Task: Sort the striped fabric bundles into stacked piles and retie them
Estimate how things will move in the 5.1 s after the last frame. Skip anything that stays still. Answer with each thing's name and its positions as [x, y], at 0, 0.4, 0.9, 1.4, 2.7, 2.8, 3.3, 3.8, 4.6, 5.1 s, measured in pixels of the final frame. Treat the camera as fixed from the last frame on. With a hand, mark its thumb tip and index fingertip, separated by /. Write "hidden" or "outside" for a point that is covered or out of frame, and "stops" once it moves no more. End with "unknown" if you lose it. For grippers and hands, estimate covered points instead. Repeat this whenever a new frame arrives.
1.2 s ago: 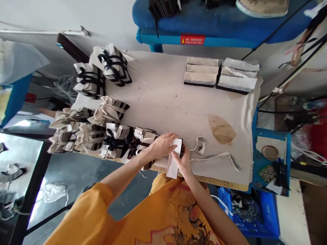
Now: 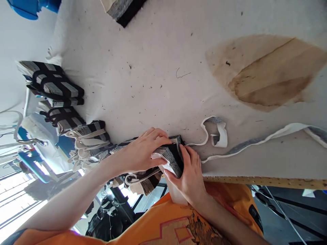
white-topped striped fabric stack: [172, 162] [172, 163] [172, 163] [168, 174] [190, 212] [203, 203] [240, 90] [243, 79] outside outside
left hand: [166, 160]/[172, 146] [167, 161]/[172, 147] [167, 161]/[171, 147] [153, 172]/[165, 152] [133, 214]/[159, 200] [151, 203]/[174, 186] [195, 110]/[207, 85] [194, 101]/[203, 78] outside outside
right hand: [166, 166]/[180, 145] [167, 167]/[180, 145] [167, 167]/[180, 145] [165, 183]/[180, 145] [225, 199]/[214, 189] [244, 196]/[232, 188] [283, 85]/[277, 65] [292, 70]/[284, 52] outside unknown

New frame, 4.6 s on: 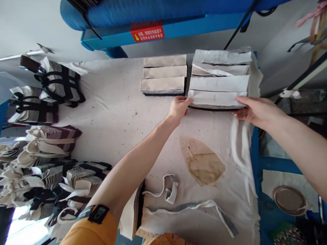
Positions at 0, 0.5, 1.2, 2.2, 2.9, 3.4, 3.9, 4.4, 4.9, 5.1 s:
white-topped striped fabric stack: [217, 101] [219, 103] [213, 100] [215, 100] [215, 99] [214, 100] [214, 101] [215, 100] [202, 109] [202, 109]
left hand: [192, 99]/[188, 100] [175, 92]/[175, 83] [167, 83]/[168, 84] [167, 84]/[166, 85] [172, 91]/[174, 85] [170, 86]/[170, 87] [183, 96]/[182, 90] [199, 103]/[191, 96] [132, 178]/[141, 161] [129, 205]/[148, 186]
right hand: [233, 98]/[237, 100] [242, 103]/[250, 91] [201, 115]/[189, 104] [212, 120]/[209, 102] [214, 121]/[211, 101] [215, 121]/[212, 101] [234, 114]/[241, 98] [236, 107]/[235, 99] [210, 189]/[201, 178] [153, 214]/[150, 204]

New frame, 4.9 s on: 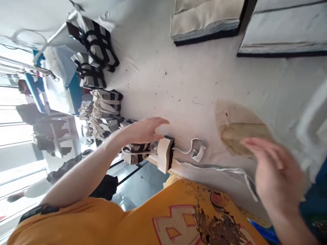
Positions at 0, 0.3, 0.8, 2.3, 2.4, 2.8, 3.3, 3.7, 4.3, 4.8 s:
beige-topped striped fabric stack: [165, 154] [165, 157] [162, 160] outside outside outside outside outside outside [114, 241]
short curled white fabric strip: [197, 148] [197, 148] [197, 148] hidden hidden [167, 154] [150, 135] stops
left hand: [164, 134]/[170, 122] [162, 153]/[177, 143] [162, 152]/[170, 153] [156, 231]/[166, 219] [156, 227]/[168, 207] [150, 157]/[161, 152] outside [142, 197]/[122, 215] [144, 208]/[128, 240] [131, 187]/[106, 213]
right hand: [247, 158]/[236, 145] [180, 163]/[178, 156] [164, 162]/[173, 153] unknown

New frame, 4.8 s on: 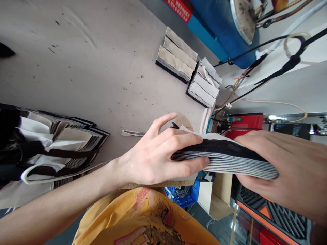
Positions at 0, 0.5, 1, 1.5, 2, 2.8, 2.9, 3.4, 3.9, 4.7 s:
beige-topped striped fabric stack: [223, 157] [222, 151] [221, 149] [214, 147] [180, 135] [170, 129] [170, 129] [170, 127] [170, 126] [170, 136]
left hand: [189, 156]/[206, 161] [189, 156]/[206, 160] [189, 157]/[205, 150] [184, 149]/[199, 151] [161, 134]/[171, 135] [164, 129]/[167, 130] [165, 129]/[167, 130] [164, 128]/[169, 130] [166, 130]/[167, 132] [153, 129]/[155, 131]
right hand: [244, 159]/[234, 147] [243, 157]/[232, 146] [242, 154]/[231, 144] [236, 152]/[226, 142] [186, 141]/[182, 134] [172, 136]/[172, 132] [172, 136]/[172, 133] [173, 135]/[175, 126] [173, 134]/[174, 131] [180, 145]/[173, 145]

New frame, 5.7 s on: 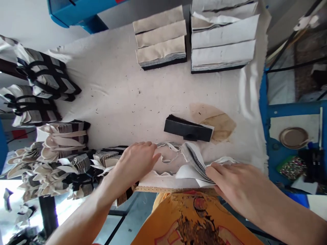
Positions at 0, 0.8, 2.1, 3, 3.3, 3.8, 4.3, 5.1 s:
beige-topped striped fabric stack: [197, 165] [212, 172] [189, 154] [187, 130] [188, 132] [188, 129] [187, 134] [184, 128]
left hand: [164, 150]/[159, 150] [209, 206]/[215, 161] [171, 151]/[170, 148] [172, 128]/[174, 117] [173, 134]/[183, 119] [184, 134]/[186, 115] [176, 134]/[177, 126] [173, 134]/[176, 117]
right hand: [225, 176]/[214, 181] [233, 183]/[223, 185] [208, 158]/[204, 154] [206, 134]/[204, 126] [199, 138]/[198, 124] [193, 136]/[199, 125] [197, 135]/[197, 130] [197, 131]/[196, 123]

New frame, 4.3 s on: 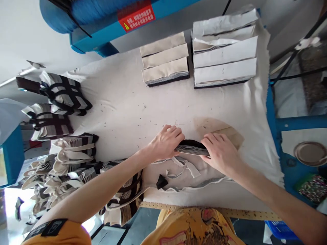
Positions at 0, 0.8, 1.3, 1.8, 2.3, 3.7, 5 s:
beige-topped striped fabric stack: [192, 148] [189, 142] [190, 144] [189, 144] [189, 143] [167, 104] [167, 104]
left hand: [181, 148]/[182, 140] [178, 148]/[181, 132] [179, 150]/[183, 138] [176, 148]/[178, 135] [180, 146]/[176, 138] [163, 79]/[161, 68] [150, 54]/[153, 55]
right hand: [203, 149]/[203, 145] [203, 146]/[201, 136] [203, 146]/[200, 138] [204, 147]/[202, 138] [206, 147]/[204, 142] [187, 98]/[195, 89] [217, 108]/[215, 105]

